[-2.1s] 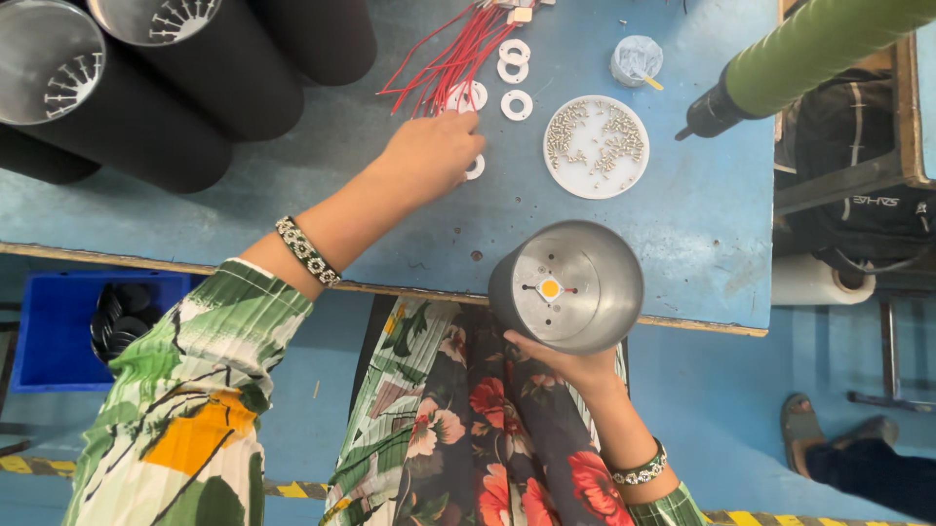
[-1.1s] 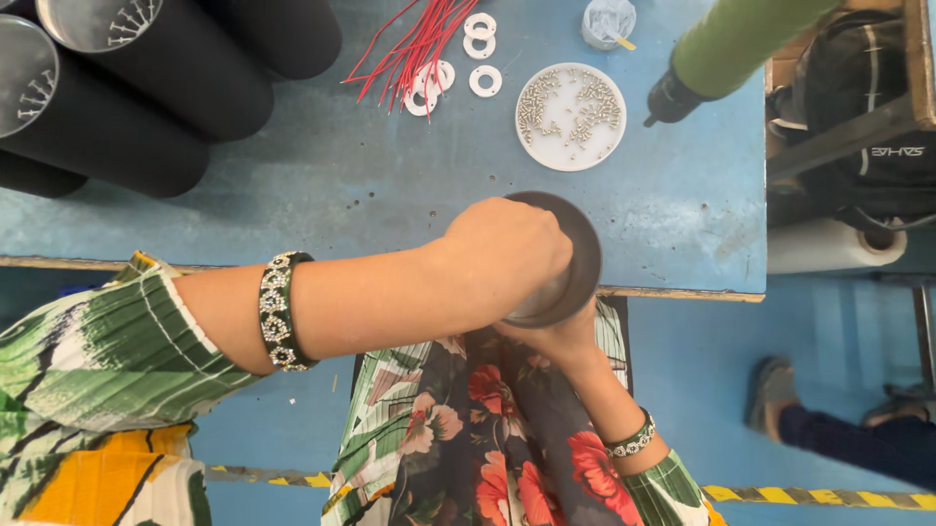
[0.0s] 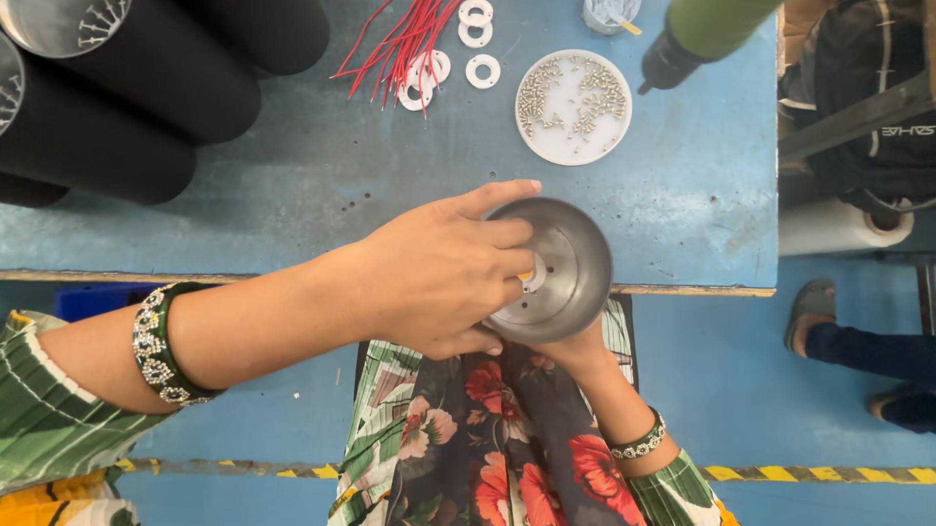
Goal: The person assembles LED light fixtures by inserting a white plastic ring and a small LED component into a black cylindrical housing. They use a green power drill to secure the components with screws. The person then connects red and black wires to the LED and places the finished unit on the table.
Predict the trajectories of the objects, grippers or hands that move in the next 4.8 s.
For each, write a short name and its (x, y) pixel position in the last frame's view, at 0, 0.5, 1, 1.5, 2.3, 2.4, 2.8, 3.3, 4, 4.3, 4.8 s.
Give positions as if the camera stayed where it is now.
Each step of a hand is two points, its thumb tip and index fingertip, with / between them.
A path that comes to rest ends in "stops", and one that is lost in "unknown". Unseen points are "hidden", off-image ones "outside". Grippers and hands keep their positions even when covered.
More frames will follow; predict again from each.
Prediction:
left hand: (485, 348)/(495, 287) (477, 346)/(492, 295) (472, 348)/(488, 302) (515, 297)/(524, 279) (524, 288)/(532, 275) (531, 292)/(534, 283) (531, 284)/(537, 270) (473, 359)/(496, 280) (480, 357)/(500, 287) (484, 356)/(486, 293) (484, 301)/(479, 286)
right hand: (490, 322)/(530, 239) (501, 329)/(534, 249) (498, 329)/(533, 251) (498, 327)/(528, 260) (497, 332)/(521, 270) (496, 332)/(520, 269) (495, 324)/(527, 263) (489, 324)/(528, 244) (499, 327)/(538, 246) stops

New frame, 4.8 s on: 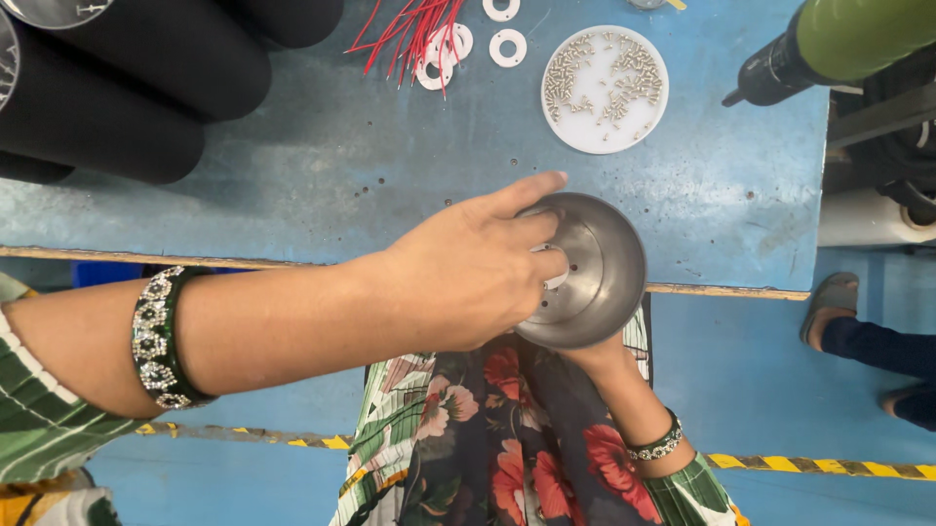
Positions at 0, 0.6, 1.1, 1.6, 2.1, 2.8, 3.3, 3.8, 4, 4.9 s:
black cylindrical housing: (573, 272) (586, 274) (585, 285) (591, 279) (588, 281) (590, 285) (564, 252) stops
green power screwdriver: (841, 35) (841, 35) (841, 35) (841, 35) (841, 35) (841, 35) (841, 35) outside outside outside
left hand: (501, 298)/(496, 281) (503, 321)/(506, 307) (519, 292)/(545, 279) (570, 295)/(568, 286) (575, 307)/(567, 295) (542, 275)/(555, 248) (576, 98)/(582, 82) (610, 62)/(598, 49) (642, 85)/(645, 45) (656, 106)/(670, 34)
right hand: (516, 319)/(557, 236) (516, 316)/(551, 232) (517, 317)/(536, 256) (519, 322)/(541, 253) (519, 320)/(532, 259) (516, 327)/(540, 261) (906, 176)/outside outside outside outside

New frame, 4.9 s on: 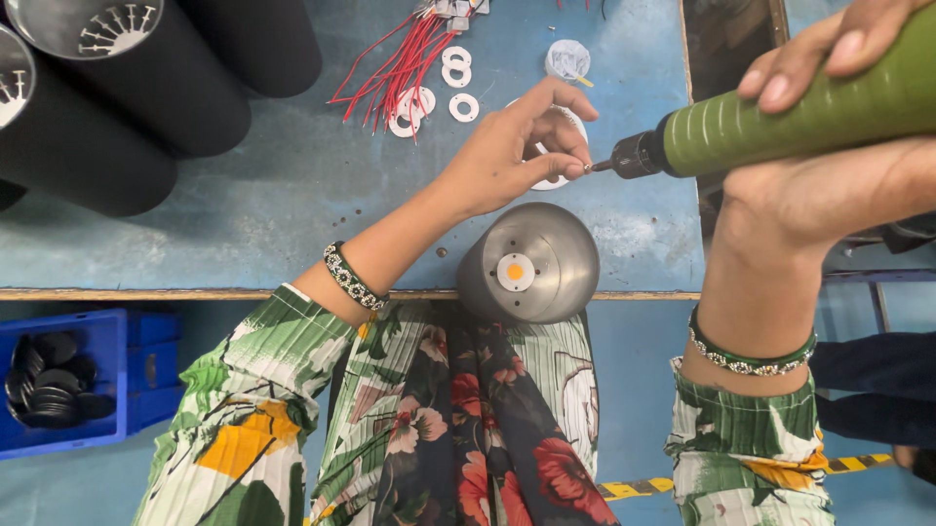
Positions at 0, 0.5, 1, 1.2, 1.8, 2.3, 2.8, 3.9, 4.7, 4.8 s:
black cylindrical housing: (529, 264) (529, 264) (532, 263) (524, 258) (512, 252) (516, 260) (518, 257) (541, 261) stops
green power screwdriver: (804, 114) (800, 119) (758, 171) (736, 151) (716, 141) (636, 128) (695, 127) (809, 291) (820, 226) (815, 226)
left hand: (584, 167)/(588, 117) (582, 171)/(593, 115) (512, 375)/(512, 308) (493, 356)/(490, 294) (484, 348)/(480, 287) (494, 331)/(486, 287) (494, 330)/(488, 288) (534, 160)/(532, 162) (582, 228)/(593, 171) (581, 234)/(595, 175)
right hand: outside/(840, 91) outside/(843, 82) (935, 220)/(729, 138) (845, 219)/(657, 136) (774, 224)/(605, 120) (700, 202)/(539, 124) (830, 144)/(623, 112) (927, 369)/(787, 274) outside/(891, 169) outside/(887, 166)

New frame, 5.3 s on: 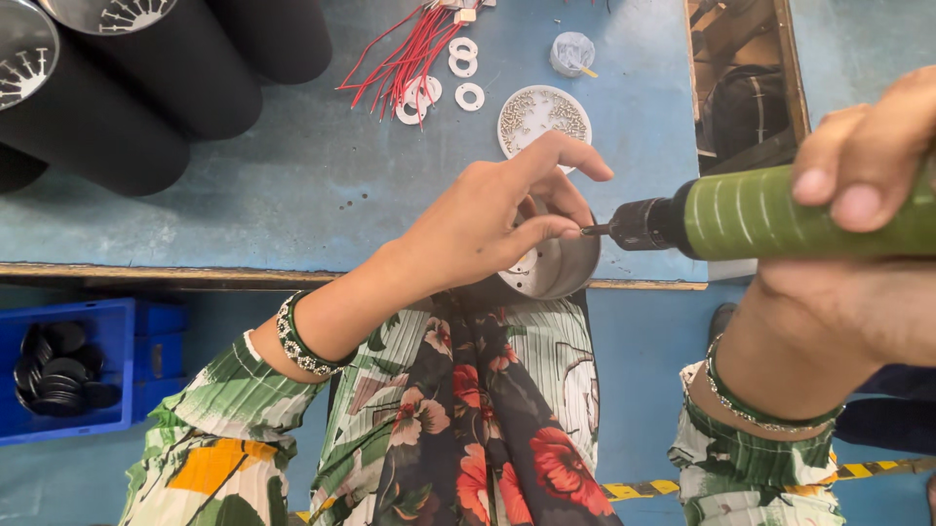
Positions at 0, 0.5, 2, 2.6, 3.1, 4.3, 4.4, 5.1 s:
black cylindrical housing: (541, 245) (541, 245) (580, 309) (584, 292) (561, 266) (568, 299) (567, 297) (556, 269)
white plastic ring: (522, 259) (522, 259) hidden hidden (531, 268) (535, 287) (534, 285) (531, 273)
green power screwdriver: (790, 213) (790, 221) (616, 309) (658, 316) (686, 220) (625, 209) (625, 208) (823, 188)
small silver screw: (582, 231) (558, 252) hidden hidden hidden hidden hidden hidden
left hand: (570, 230)/(596, 169) (508, 315)/(529, 249) (506, 341)/(517, 328) (511, 311)/(524, 303) (508, 333)/(547, 235) (557, 353)/(541, 232) (557, 352)/(543, 232) (548, 359)/(525, 209)
right hand: outside/(858, 163) outside/(805, 189) (764, 435)/(734, 333) (856, 440)/(733, 305) (891, 295)/(730, 193) (851, 311)/(688, 198) (846, 318)/(683, 207) outside/(895, 95)

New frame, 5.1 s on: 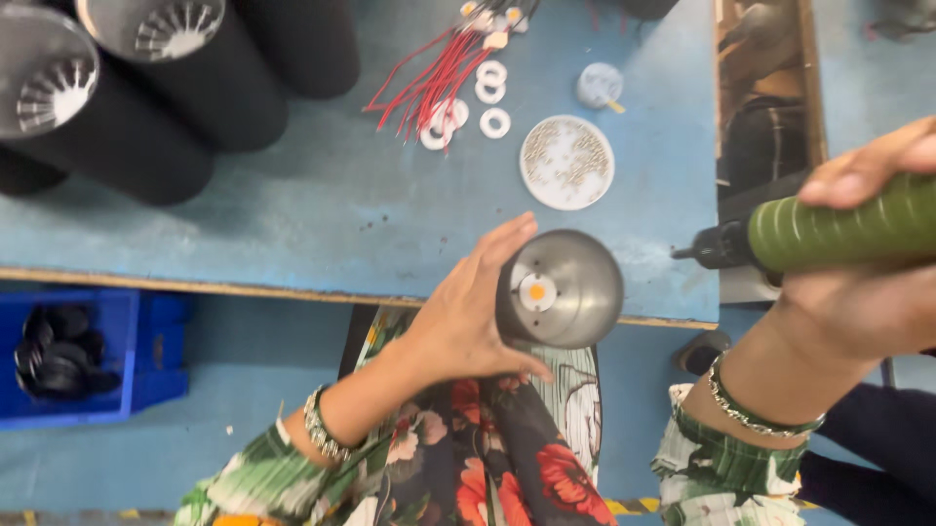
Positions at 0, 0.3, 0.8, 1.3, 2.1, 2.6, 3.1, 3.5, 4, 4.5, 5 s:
black cylindrical housing: (560, 289) (557, 276) outside outside outside stops
green power screwdriver: (834, 231) outside outside stops
black cylindrical housing: (300, 39) (300, 39) (300, 39) (300, 39) (331, 7) (500, 208) (618, 281) (623, 277) (649, 280) (642, 285) (642, 285)
LED chip with red and black wires: hidden hidden hidden hidden hidden hidden hidden (473, 0) outside (385, 131) (405, 209)
small yellow paste applicator stick: (613, 105) (613, 105) (613, 105) (613, 105) (613, 105) (613, 105) (613, 105) (613, 105) (613, 105) (613, 105) (643, 107)
left hand: (549, 378)/(532, 229) (546, 333)/(532, 227) outside outside (405, 25)/outside (356, 191)/(363, 70) (490, 43)/(480, 32) (476, 21)/(471, 4) outside (369, 134)/(376, 132) (395, 209)/(401, 212)
right hand: outside/(894, 139) (848, 294)/(859, 223) (646, 258)/(668, 245) (638, 265)/(657, 254) (649, 251)/(654, 247) (539, 362)/(607, 248) (553, 292)/(610, 246) (548, 299)/(599, 251) (569, 304)/(628, 238) (661, 163)/(679, 146) (653, 107)/(652, 101)

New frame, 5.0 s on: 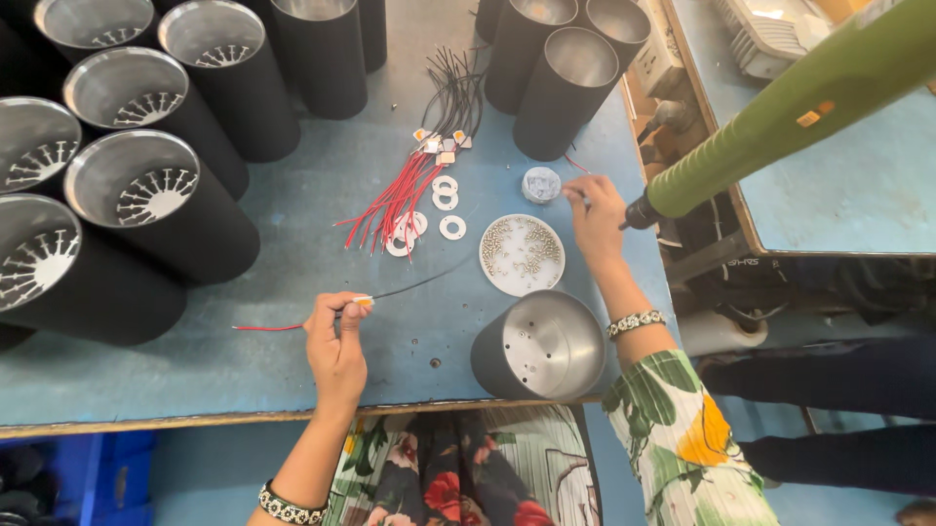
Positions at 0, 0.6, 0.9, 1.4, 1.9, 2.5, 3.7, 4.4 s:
LED chip with red and black wires: (363, 302) (382, 295) (396, 295) (355, 286) (509, 397) (533, 386) (528, 403) (528, 411)
small yellow paste applicator stick: (565, 191) (562, 186) (567, 189) (600, 185) (703, 206) (592, 353) (567, 393) (565, 392)
left hand: (353, 303)/(360, 305) (373, 298)/(378, 296) (394, 302)/(392, 295) (351, 293)/(348, 289) (477, 386)/(490, 386) (505, 385)/(511, 386) (516, 397)/(499, 405) (505, 413)/(501, 415)
right hand: (570, 191)/(568, 187) (564, 187)/(564, 186) (580, 179)/(579, 179) (622, 191)/(615, 186) (740, 212)/(729, 201) (630, 337)/(618, 323) (597, 388)/(592, 391) (609, 392)/(596, 395)

